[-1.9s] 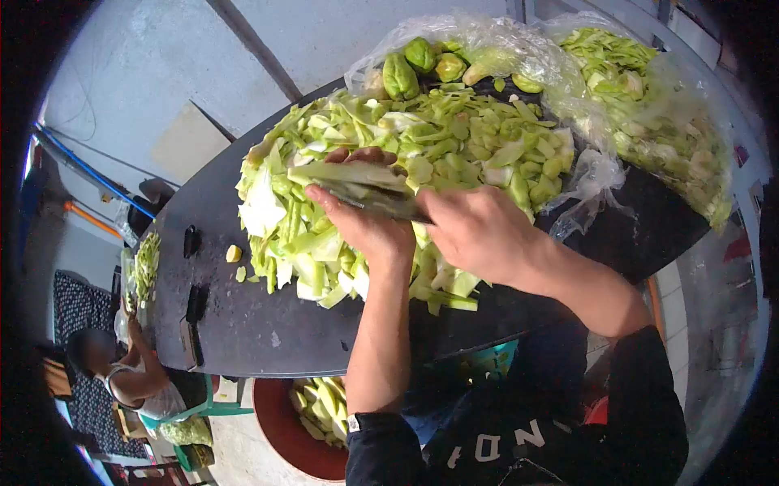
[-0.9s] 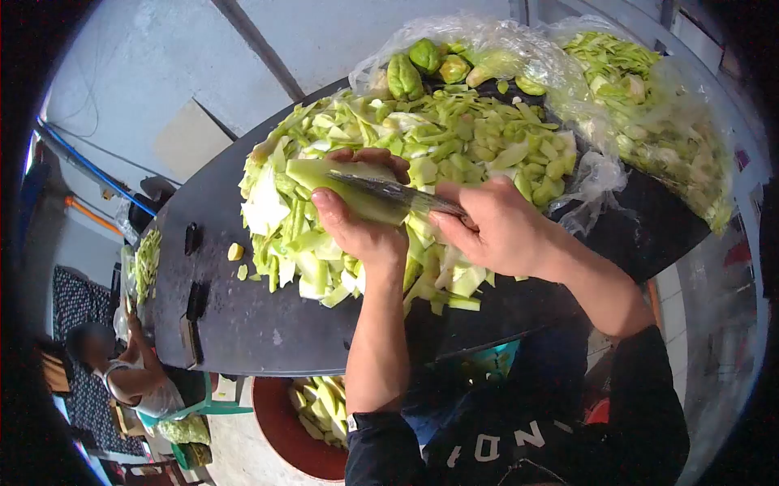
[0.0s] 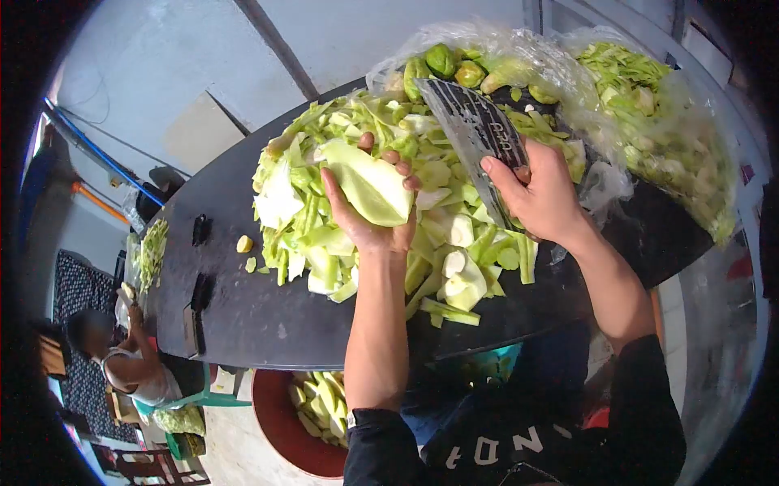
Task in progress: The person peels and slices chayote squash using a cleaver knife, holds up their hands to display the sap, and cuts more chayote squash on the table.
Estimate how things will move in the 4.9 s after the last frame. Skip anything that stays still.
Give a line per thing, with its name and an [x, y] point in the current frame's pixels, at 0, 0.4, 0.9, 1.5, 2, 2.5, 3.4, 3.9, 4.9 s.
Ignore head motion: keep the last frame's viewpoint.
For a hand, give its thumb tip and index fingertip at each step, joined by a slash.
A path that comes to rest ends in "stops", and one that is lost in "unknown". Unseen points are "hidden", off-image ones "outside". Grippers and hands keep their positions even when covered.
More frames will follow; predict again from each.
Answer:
cleaver knife with striped blade: [477, 141] [435, 245] [471, 127] [478, 135] [482, 142] [476, 129] [482, 127] [462, 151] [484, 132]
peeled chayote half: [368, 185] [401, 174] [386, 173] [476, 206] [518, 262] stops
left hand: [322, 171]/[367, 140] [422, 174]/[396, 153] [384, 162]/[391, 142] [459, 177]/[439, 132] [466, 193]/[468, 134] [396, 177]/[379, 135] [385, 163]/[410, 138] [317, 172]/[411, 122] [444, 245]/[449, 129]
right hand: [488, 162]/[487, 151] [487, 237]/[492, 233] [511, 149]/[509, 140] [506, 154]/[498, 138] [500, 160]/[492, 145] [516, 153]/[510, 139] [515, 152]/[515, 139] [492, 175]/[507, 166] [493, 160]/[514, 171]

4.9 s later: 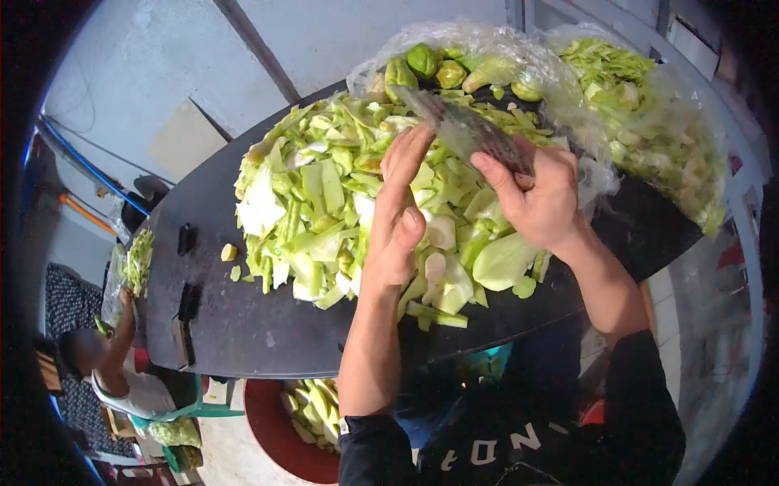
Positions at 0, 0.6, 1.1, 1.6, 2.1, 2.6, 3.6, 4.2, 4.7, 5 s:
cleaver knife with striped blade: [466, 131] [453, 147] [447, 170] [444, 151] [476, 128] [460, 147] [446, 173] [440, 187] [439, 195] [434, 202]
left hand: [427, 249]/[429, 129] [454, 232]/[435, 130] [469, 231]/[438, 131] [366, 210]/[440, 128] [429, 179]/[420, 138] [435, 190]/[425, 175] [247, 214]/[333, 114] [246, 219]/[326, 112] [282, 331]/[241, 166] [315, 340]/[257, 160]
right hand: [476, 159]/[498, 170] [471, 167]/[496, 177] [460, 188]/[488, 196] [464, 177]/[490, 183] [481, 158]/[487, 171] [468, 176]/[486, 197] [461, 195]/[476, 206] [463, 214]/[478, 199] [464, 210]/[462, 201] [457, 217]/[453, 211]

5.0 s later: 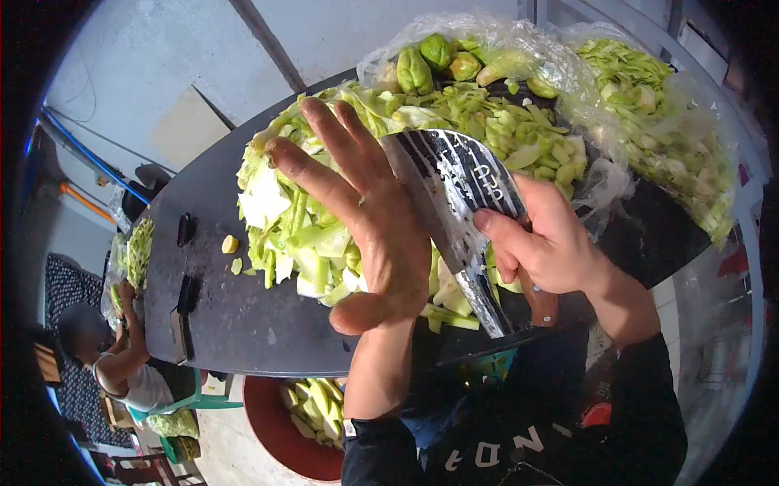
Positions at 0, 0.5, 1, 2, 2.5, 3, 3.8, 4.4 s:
cleaver knife with striped blade: [456, 200] [453, 198] [450, 209] [468, 170] [525, 127] [478, 129] [535, 104] [546, 94]
left hand: [331, 357]/[263, 147] [305, 368]/[238, 161] [372, 375]/[266, 154] [250, 242]/[311, 108] [263, 225]/[335, 103] [400, 224]/[424, 105] [335, 221]/[409, 100] [483, 199]/[480, 168]
right hand: [482, 218]/[476, 210] [478, 206]/[482, 212] [474, 208]/[481, 215] [496, 200]/[486, 190] [505, 197]/[523, 152] [483, 220]/[498, 169] [507, 194]/[548, 135] [515, 176]/[552, 112]

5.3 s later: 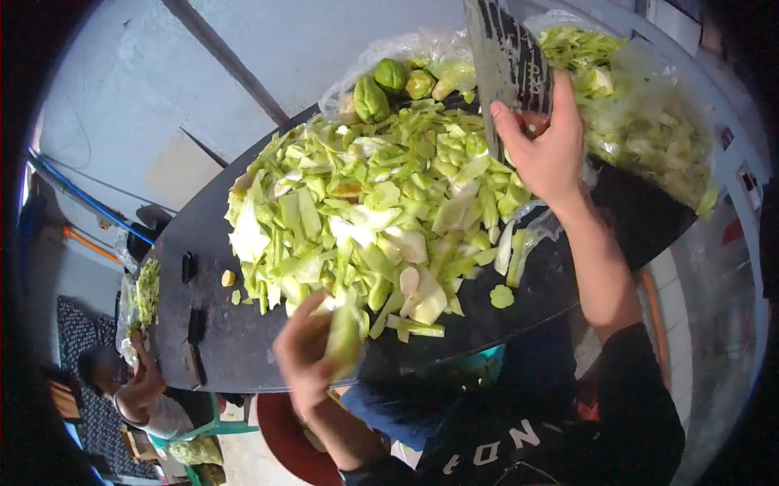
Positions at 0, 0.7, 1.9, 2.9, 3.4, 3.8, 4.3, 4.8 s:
cleaver knife with striped blade: [511, 67] [491, 81] [470, 71] [436, 133] [392, 213] [410, 144] [398, 186] [402, 113]
whole green chayote: [370, 98] [370, 98] [360, 71] [351, 196] [363, 177] [372, 202] [351, 206] [315, 149]
left hand: [334, 358]/[318, 298] [237, 438]/[234, 426] [371, 99]/[345, 75] [366, 221]/[341, 179] [379, 207]/[353, 174] [397, 235]/[358, 186] [376, 222]/[347, 187] [279, 157]/[294, 137]
right hand: [499, 105]/[520, 77] [484, 111]/[501, 89] [516, 123]/[520, 99] [473, 150]/[470, 134] [451, 206]/[434, 190] [462, 165]/[457, 157] [447, 177]/[437, 168] [444, 134]/[448, 120]

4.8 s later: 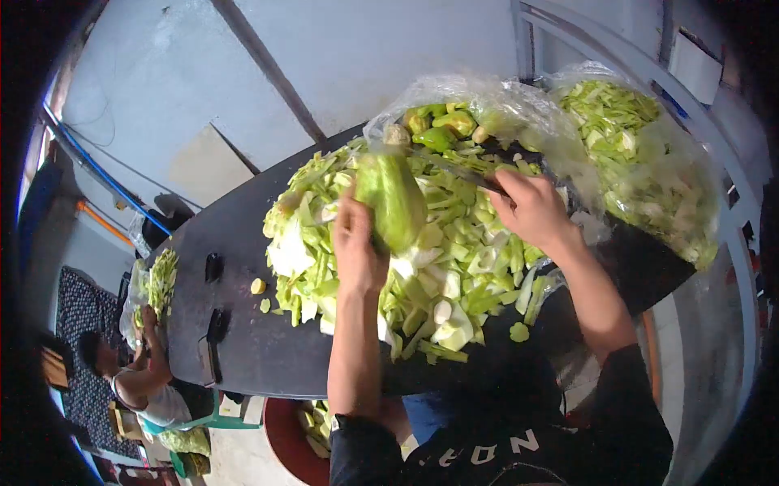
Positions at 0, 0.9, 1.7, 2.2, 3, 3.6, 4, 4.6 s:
cleaver knife with striped blade: [460, 171] [433, 205] [408, 234] [430, 194] [432, 168] [391, 264] [401, 262] [400, 237]
whole green chayote: [391, 200] [387, 216] [378, 205] [395, 219] [368, 231] stops
left hand: [356, 202]/[361, 178] [400, 236]/[381, 197] [407, 235]/[359, 196] [419, 242]/[372, 198] [326, 223]/[352, 195] [336, 237]/[369, 211] [338, 234]/[380, 211] [337, 240]/[369, 213]
right hand: [494, 195]/[498, 184] [459, 202]/[454, 192] [453, 225]/[444, 215] [458, 203]/[455, 196] [470, 187]/[468, 172] [435, 254]/[415, 241] [442, 255]/[427, 242] [442, 232]/[433, 219]

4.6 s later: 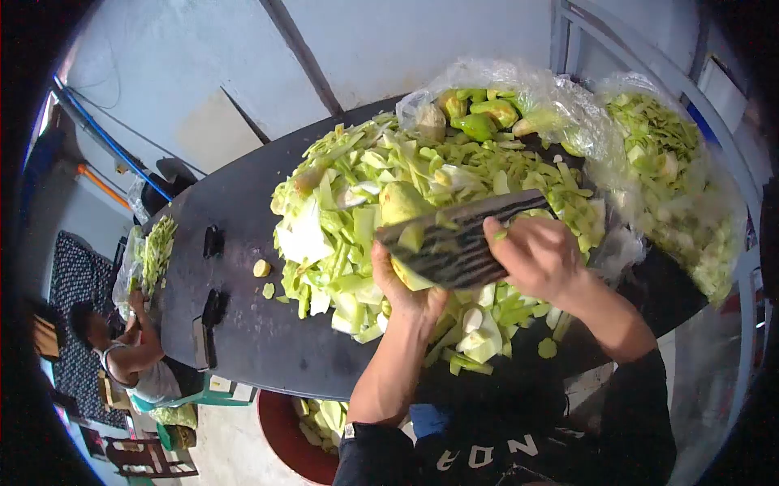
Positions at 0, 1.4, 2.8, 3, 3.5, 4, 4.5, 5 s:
cleaver knife with striped blade: [453, 243] [455, 237] [449, 260] [458, 208] [445, 280] [470, 217] [457, 246] [462, 212]
whole green chayote: [408, 225] [428, 244] [419, 228] [428, 251] [410, 234] [411, 243] [413, 242] [429, 249]
right hand: [502, 243]/[494, 227] [500, 235]/[498, 225] [496, 249]/[493, 236] [502, 227]/[503, 212] [494, 266]/[477, 262] [500, 228]/[494, 215] [500, 248]/[494, 236] [507, 230]/[502, 215]

